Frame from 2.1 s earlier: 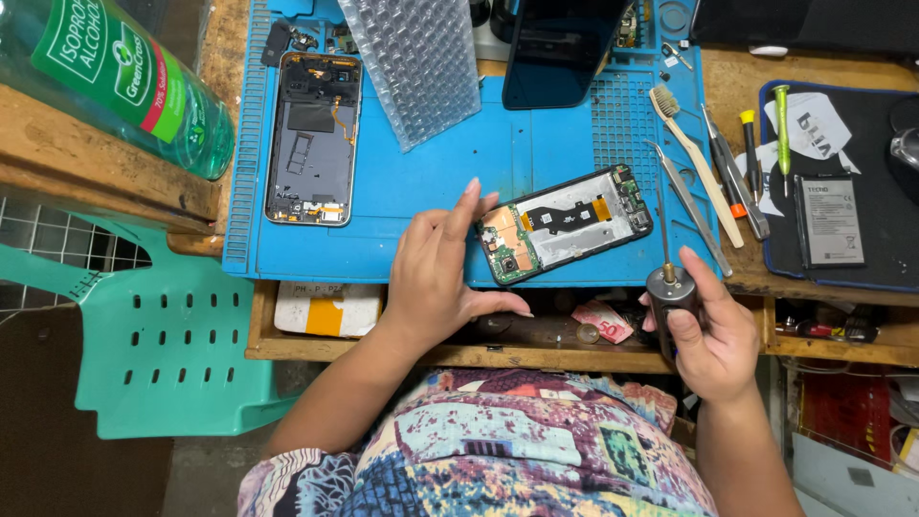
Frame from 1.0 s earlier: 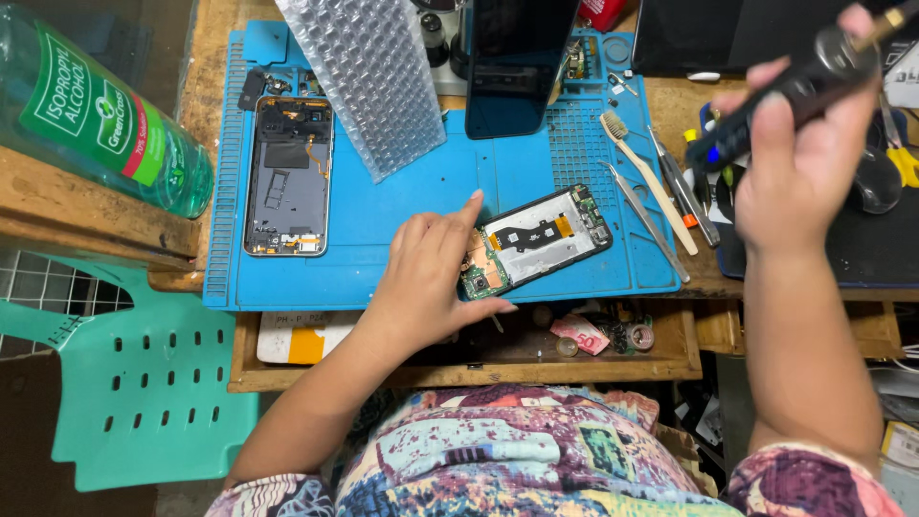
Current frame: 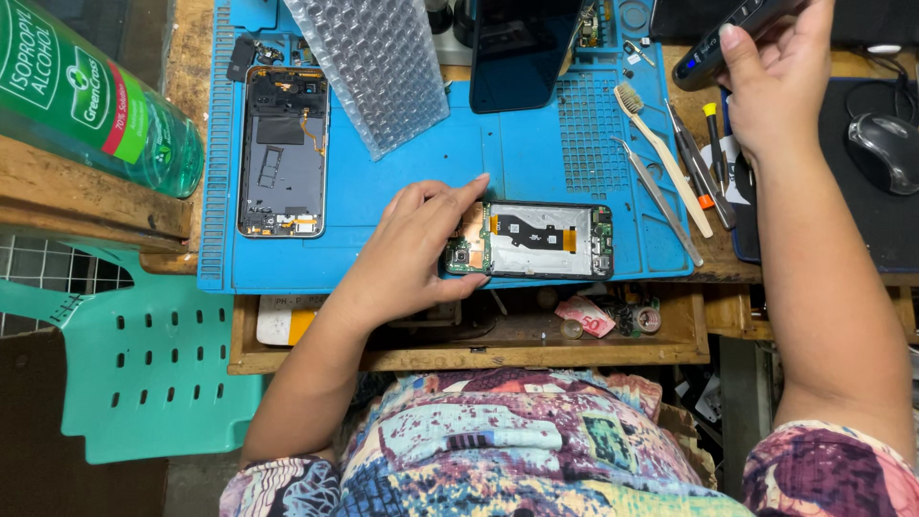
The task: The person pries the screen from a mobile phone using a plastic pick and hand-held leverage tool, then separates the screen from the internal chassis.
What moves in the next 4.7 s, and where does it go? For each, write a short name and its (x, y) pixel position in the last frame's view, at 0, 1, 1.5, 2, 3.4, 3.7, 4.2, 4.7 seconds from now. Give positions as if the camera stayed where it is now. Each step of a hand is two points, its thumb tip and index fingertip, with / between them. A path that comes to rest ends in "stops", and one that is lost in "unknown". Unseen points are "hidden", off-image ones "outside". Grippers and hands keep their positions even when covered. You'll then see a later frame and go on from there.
left hand: (480, 281)/(485, 174) (468, 247)/(446, 244) (488, 293)/(474, 201) (494, 286)/(473, 179) (489, 289)/(463, 177) (490, 291)/(459, 173) stops
right hand: (728, 39)/outside (728, 142)/(732, 128) (610, 222)/(608, 212) (603, 221)/(603, 208) (517, 238)/(484, 225) (500, 242)/(487, 228) stops

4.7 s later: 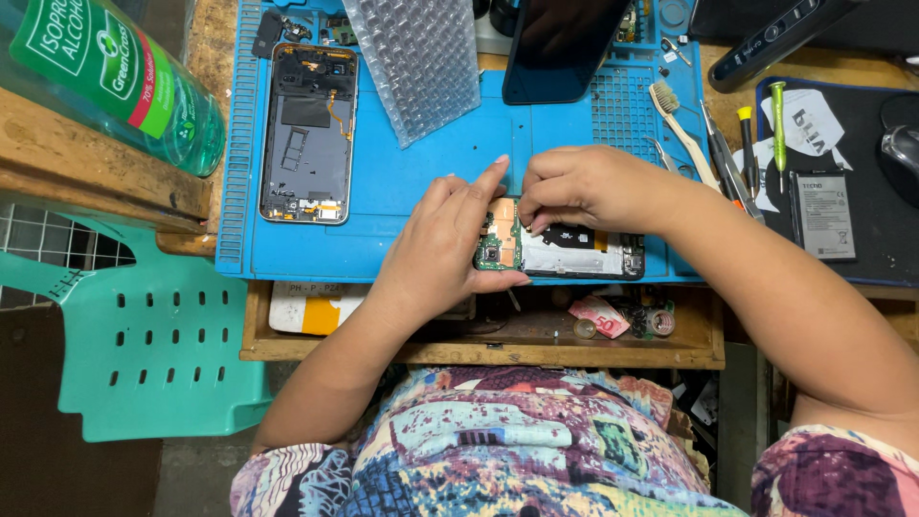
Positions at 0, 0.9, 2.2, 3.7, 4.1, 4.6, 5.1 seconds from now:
opened phone with cracked screen: (559, 240) (562, 236) (567, 212) (572, 167) (570, 170) (567, 179) (563, 184)
white plastic pry card with lettering: (804, 122) (804, 122) (804, 122) (864, 91) (890, 134) (689, 218) (621, 226)
left hand: (525, 283)/(500, 158) (522, 277)/(521, 210) (483, 191)/(495, 173) (518, 171)/(522, 146) (520, 174)/(519, 160) (520, 185)/(518, 178) (528, 210)/(532, 155)
right hand: (536, 233)/(528, 220) (650, 224)/(652, 229) (598, 239)/(571, 209) (850, 118)/(885, 91) (866, 132)/(917, 129) (674, 202)/(687, 200) (613, 211)/(644, 212)

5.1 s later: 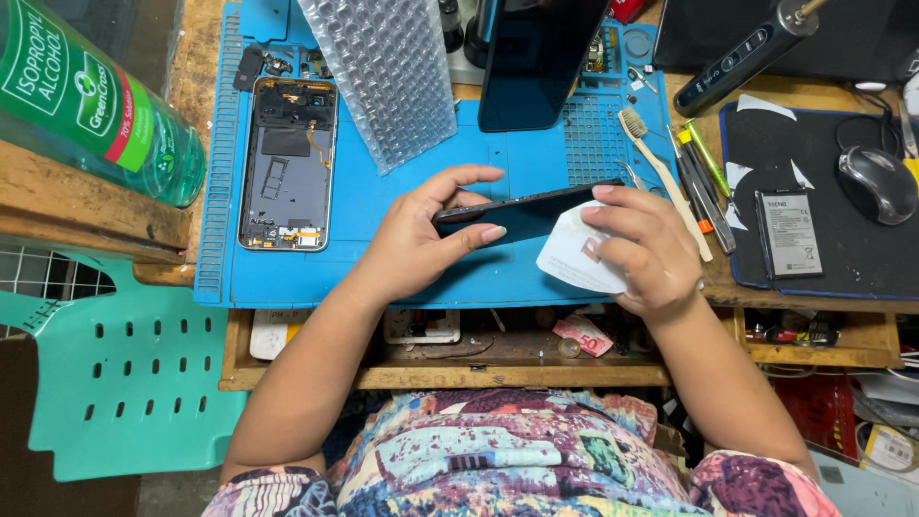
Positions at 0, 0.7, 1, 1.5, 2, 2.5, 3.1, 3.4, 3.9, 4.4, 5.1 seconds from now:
opened phone with cracked screen: (526, 213) (519, 217) (520, 217) (517, 217) (519, 223) (525, 221) (527, 222) (527, 223) (528, 222) (520, 222) (518, 233)
white plastic pry card with lettering: (584, 250) (579, 242) (580, 242) (580, 238) (590, 252) (611, 247) (604, 248) (607, 247) (590, 262) (556, 262) (559, 271)
left hand: (494, 237)/(496, 185) (497, 236)/(499, 212) (498, 239)/(500, 215) (498, 244)/(500, 216) (498, 244)/(502, 218) (496, 245)/(500, 219) (497, 245)/(501, 222) (496, 247)/(502, 225) (497, 246)/(502, 222) (498, 247)/(502, 221) (498, 257)/(505, 238)
right hand: (575, 236)/(602, 237) (574, 235)/(585, 214) (575, 230)/(586, 210) (571, 228)/(570, 199) (580, 235)/(584, 208) (600, 228)/(606, 204) (608, 221)/(609, 214) (604, 219)/(611, 204) (592, 234)/(592, 224) (559, 239)/(560, 223) (560, 246)/(561, 229)

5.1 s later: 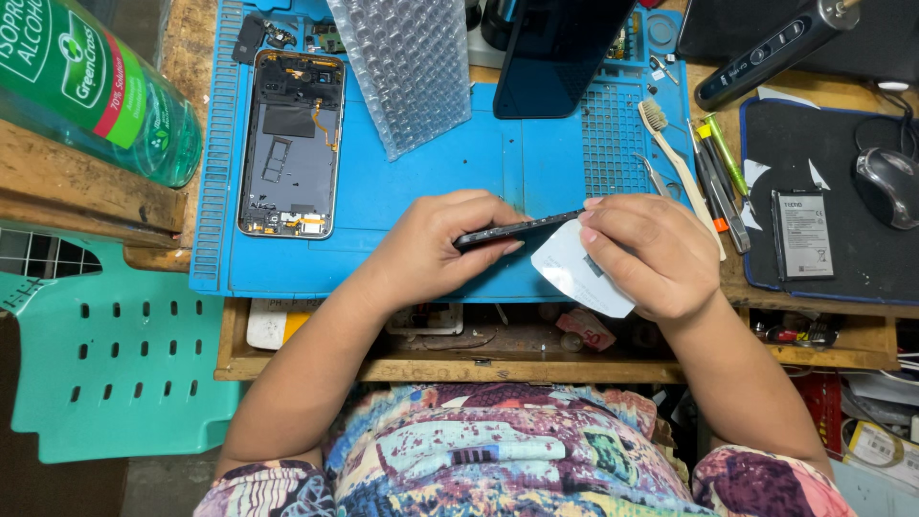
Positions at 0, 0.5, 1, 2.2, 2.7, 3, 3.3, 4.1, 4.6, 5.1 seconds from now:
opened phone with cracked screen: (537, 225) (538, 229) (548, 209) (535, 190) (570, 176) (575, 197) (567, 211) (534, 205) (554, 235) (551, 235)
white plastic pry card with lettering: (583, 269) (574, 273) (745, 248) (620, 223) (635, 224) (637, 237) (635, 252) (656, 219) (679, 258) (688, 282)
left hand: (514, 250)/(522, 229) (512, 251)/(521, 231) (515, 233)/(512, 213) (452, 165)/(480, 160) (498, 202)/(507, 153) (512, 240)/(530, 199) (503, 275)/(530, 220) (470, 186)/(481, 178) (518, 258)/(524, 232) (520, 259)/(523, 233)
right hand: (582, 241)/(586, 224) (579, 244)/(583, 233) (657, 205)/(673, 198) (641, 202)/(631, 162) (644, 186)/(644, 164) (648, 205)/(640, 182) (650, 222)/(636, 199) (647, 202)/(670, 155) (670, 257)/(682, 248) (666, 264)/(671, 247)

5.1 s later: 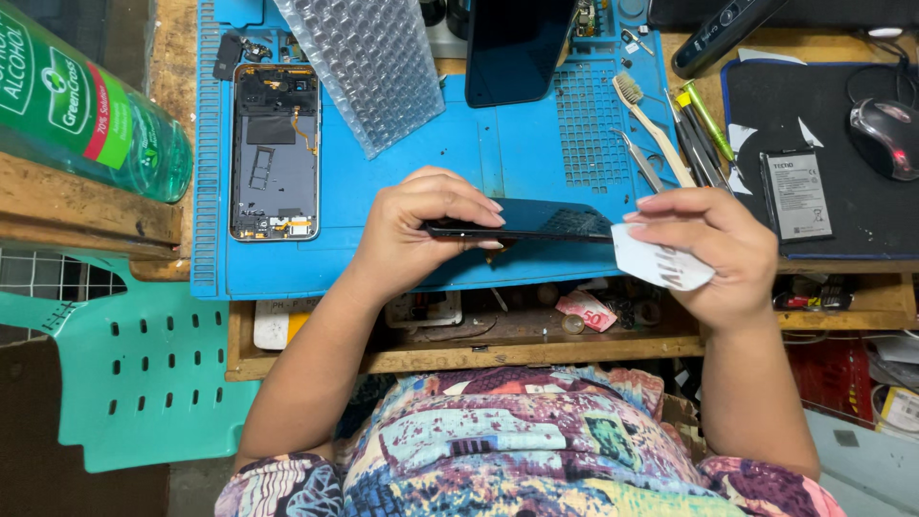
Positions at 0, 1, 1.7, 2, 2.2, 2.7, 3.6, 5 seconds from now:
opened phone with cracked screen: (520, 223) (512, 222) (517, 204) (520, 206) (520, 208) (510, 212) stops
white plastic pry card with lettering: (662, 258) (640, 242) (611, 204) (618, 218) (656, 245) (581, 250) (575, 250) (545, 251)
left hand: (492, 249)/(492, 223) (490, 266)/(512, 258) (488, 256)/(501, 180) (488, 230)/(497, 200) (489, 232)/(499, 202) stops
right hand: (641, 243)/(641, 225) (599, 248)/(606, 235) (584, 203)/(589, 195) (582, 222)/(590, 205) (623, 223)/(628, 207) (569, 233)/(575, 218) (565, 229)/(570, 217) (552, 215)/(560, 218)

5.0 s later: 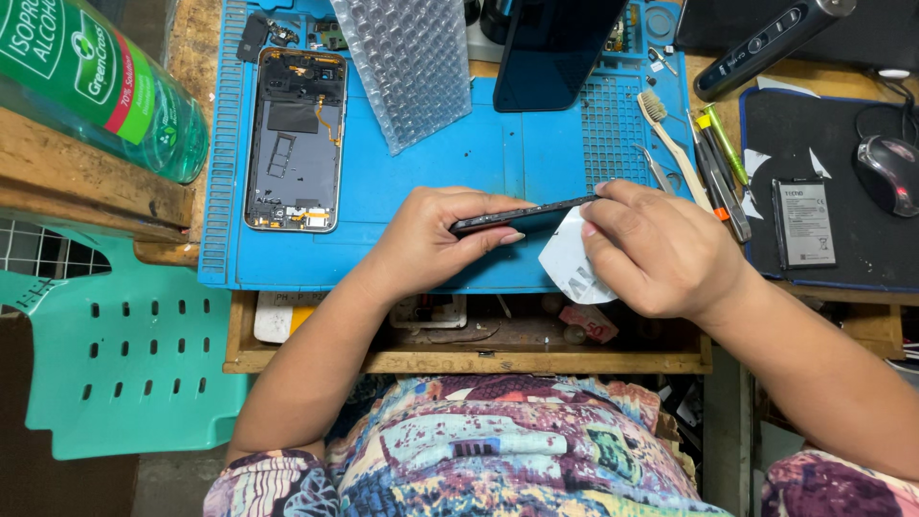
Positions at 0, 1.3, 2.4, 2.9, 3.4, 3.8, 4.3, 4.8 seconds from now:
white plastic pry card with lettering: (580, 258) (653, 144) (633, 168) (636, 183) (628, 200) (620, 219) (590, 242) (584, 249)
left hand: (517, 240)/(531, 206) (511, 218)/(518, 195) (511, 220)/(521, 194) (512, 220)/(522, 197) (513, 220)/(521, 196) (514, 219)/(521, 196) (514, 225)/(519, 199) (515, 229)/(520, 202)
right hand: (590, 223)/(599, 226) (643, 154)/(630, 156) (579, 180)/(576, 167) (577, 178)/(589, 169) (584, 186)/(592, 179) (580, 202)/(587, 183) (569, 207)/(580, 196) (568, 210)/(581, 204)

